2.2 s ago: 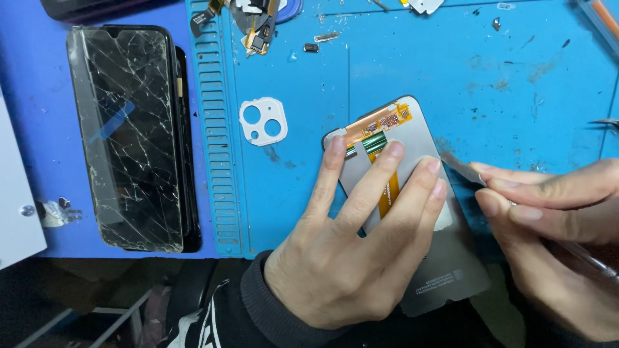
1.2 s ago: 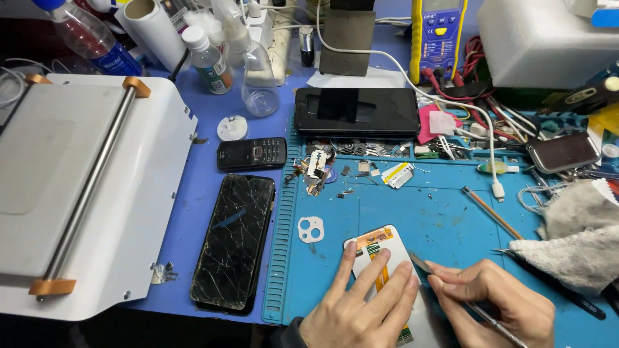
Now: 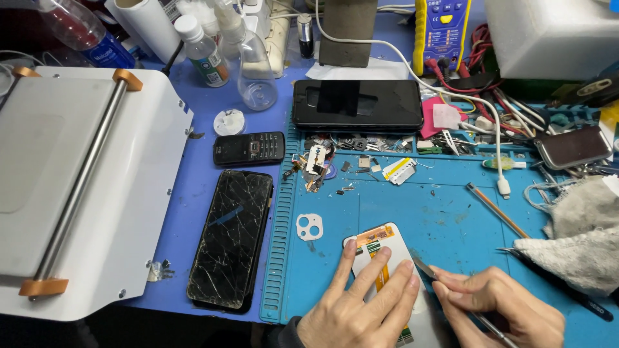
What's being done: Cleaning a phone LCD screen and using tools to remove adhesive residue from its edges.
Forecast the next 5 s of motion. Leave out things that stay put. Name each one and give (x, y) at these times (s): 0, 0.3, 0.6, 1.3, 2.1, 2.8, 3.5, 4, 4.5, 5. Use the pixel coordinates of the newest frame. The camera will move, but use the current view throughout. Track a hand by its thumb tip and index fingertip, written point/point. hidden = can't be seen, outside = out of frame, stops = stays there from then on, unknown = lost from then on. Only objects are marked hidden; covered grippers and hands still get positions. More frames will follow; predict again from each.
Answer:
phone LCD panel with orange flex cable: (397, 291) (397, 292) (393, 293) (394, 284) (395, 291) (395, 296) (386, 295) (384, 294) (388, 300) (389, 300)
metal scraper blade tool: (466, 304) (465, 304) (470, 308) (474, 302) (473, 309) (473, 310) (449, 280) (448, 288) (454, 288) (455, 282)
left hand: (400, 305)/(410, 280) (401, 308)/(410, 281) (400, 310)/(408, 282) (397, 303)/(407, 268) (399, 310)/(410, 277) (398, 314)/(408, 282) (395, 307)/(397, 283) (391, 303)/(395, 284) (394, 317)/(401, 287) (395, 319)/(403, 286)
right hand: (438, 283)/(457, 300) (437, 281)/(457, 299) (435, 281)/(458, 299) (433, 277)/(457, 291) (437, 287)/(458, 298) (431, 286)/(455, 295) (418, 266)/(436, 275) (419, 276)/(437, 277) (413, 269)/(433, 274) (413, 262)/(435, 269)

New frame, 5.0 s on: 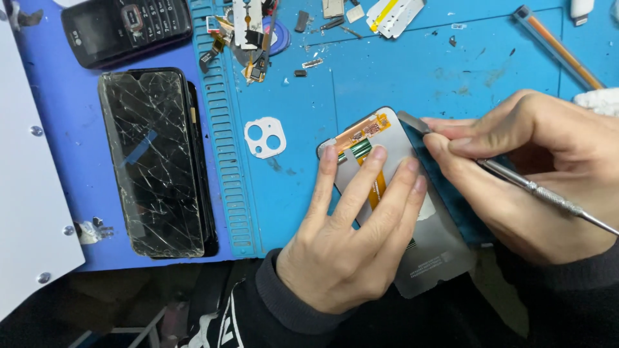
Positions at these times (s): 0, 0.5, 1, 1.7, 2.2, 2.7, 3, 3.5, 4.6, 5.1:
phone LCD panel with orange flex cable: (396, 202) (394, 204) (391, 205) (393, 208) (393, 208) (393, 207) (397, 210) (394, 212) (418, 305) (391, 302)
metal scraper blade tool: (508, 175) (504, 177) (503, 178) (505, 181) (508, 187) (505, 180) (514, 188) (591, 179) (505, 120) (505, 120)
left hand: (404, 226)/(417, 181) (394, 224)/(409, 185) (398, 224)/(413, 184) (399, 232)/(414, 187) (399, 231)/(414, 187) (399, 230)/(414, 187) (402, 235)/(417, 189) (399, 227)/(413, 188) (443, 304)/(494, 320) outside
right hand: (436, 142)/(475, 156) (436, 147)/(467, 155) (435, 158)/(461, 157) (438, 162)/(453, 159) (441, 165)/(462, 165) (433, 153)/(456, 153) (449, 165)/(466, 165) (544, 177)/(534, 168) (537, 181)/(501, 139) (489, 180)/(435, 194)

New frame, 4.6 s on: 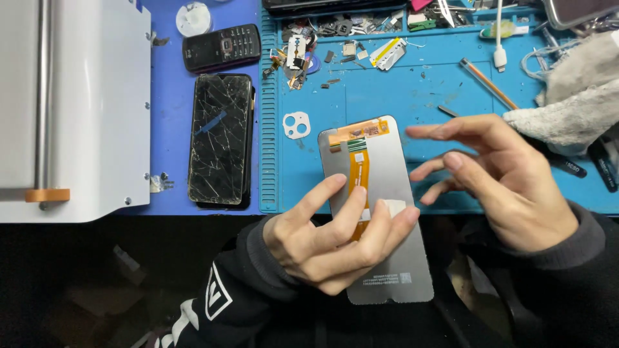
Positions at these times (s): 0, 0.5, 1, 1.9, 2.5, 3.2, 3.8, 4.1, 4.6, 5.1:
phone LCD panel with orange flex cable: (375, 210) (361, 221) (376, 170) (369, 155) (372, 163) (371, 159) (370, 158) (372, 160) (364, 154) (352, 151)
left hand: (392, 215)/(415, 208) (350, 228)/(395, 224) (361, 184)/(391, 164) (360, 130)/(369, 100) (366, 144)/(369, 117) (370, 146)/(365, 116) (373, 154)/(364, 128) (375, 153)/(364, 124) (368, 149)/(356, 122) (349, 142)/(340, 114)
right hand: (453, 153)/(436, 133) (426, 152)/(398, 168) (421, 146)/(406, 154) (435, 133)/(429, 112) (440, 139)/(416, 147) (431, 142)/(445, 128) (421, 155)/(420, 152) (423, 142)/(423, 141) (415, 145)/(416, 146) (417, 180)/(418, 179)

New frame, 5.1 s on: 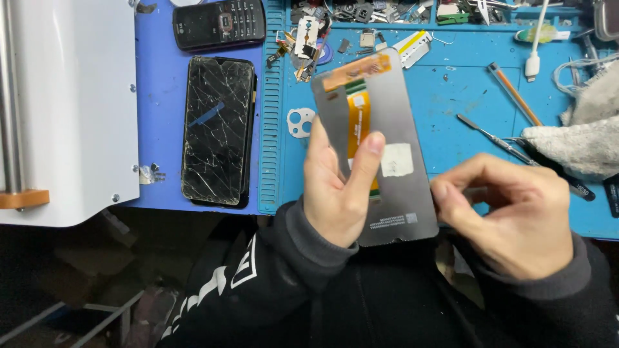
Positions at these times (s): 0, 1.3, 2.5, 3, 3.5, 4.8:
phone LCD panel with orange flex cable: (377, 149) (406, 162) (400, 166) (392, 151) (392, 149) (399, 147)
straight silver tweezers: hidden outside (603, 134) (598, 140) (595, 145) (512, 133)
left hand: (381, 141)/(370, 107) (428, 180)/(405, 119) (424, 182)/(397, 119) (407, 159)/(383, 112) (408, 156)/(382, 113) (420, 163)/(390, 112)
right hand: (444, 184)/(444, 183) outside (613, 164)/outside unknown

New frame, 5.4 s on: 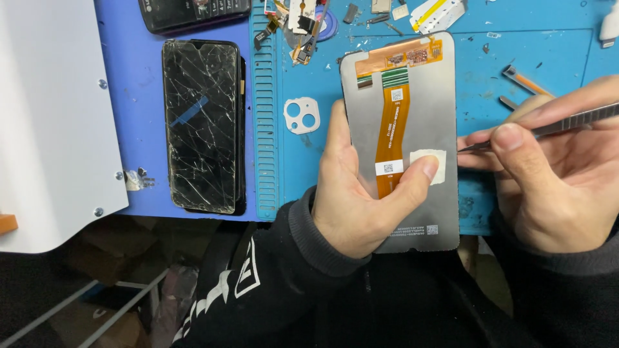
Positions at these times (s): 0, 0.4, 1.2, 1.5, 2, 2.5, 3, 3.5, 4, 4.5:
straight silver tweezers: (546, 130) (546, 122) (550, 115) (549, 118) (550, 123) (548, 124) (548, 122) (545, 129) (547, 121) (542, 143)
left hand: (426, 167)/(393, 104) (427, 166)/(395, 103) (429, 164)/(400, 103) (429, 163)/(400, 101) (428, 165)/(396, 100) (427, 168)/(399, 105) (429, 168)/(400, 108) (428, 170)/(399, 111) (428, 171)/(399, 116) (425, 165)/(394, 104)
right hand: (505, 124)/(525, 119) (512, 114)/(512, 118) (516, 106)/(535, 103) (511, 109)/(539, 107) (505, 113)/(537, 112) (509, 110)/(535, 109) (512, 109)/(534, 103) (505, 114)/(526, 110) (506, 112)/(526, 111) (494, 129)/(528, 129)

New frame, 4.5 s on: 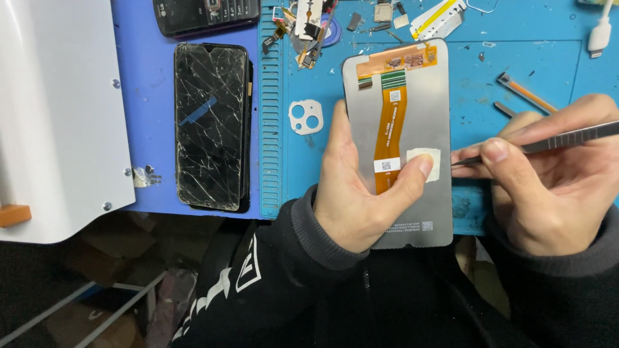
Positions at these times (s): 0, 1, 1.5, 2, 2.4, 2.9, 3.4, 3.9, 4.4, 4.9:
phone LCD panel with orange flex cable: (399, 146) (396, 142) (393, 142) stops
straight silver tweezers: (541, 146) (543, 148) (541, 155) (547, 149) (538, 150) (534, 161) (533, 158) (538, 161) stops
left hand: (426, 166)/(397, 106) (420, 156)/(386, 104) (419, 156)/(385, 107) (416, 155)/(385, 109) (414, 150)/(382, 101) (415, 154)/(380, 104) (416, 155)/(382, 106) (415, 151)/(380, 106) stops
right hand: (494, 132)/(528, 133) (494, 136)/(525, 135) (490, 146)/(524, 139) (500, 134)/(529, 146) (501, 133)/(530, 140) (489, 144)/(521, 140) (492, 141)/(522, 145) (492, 144)/(523, 148) (492, 143)/(526, 141) (494, 145)/(525, 149)

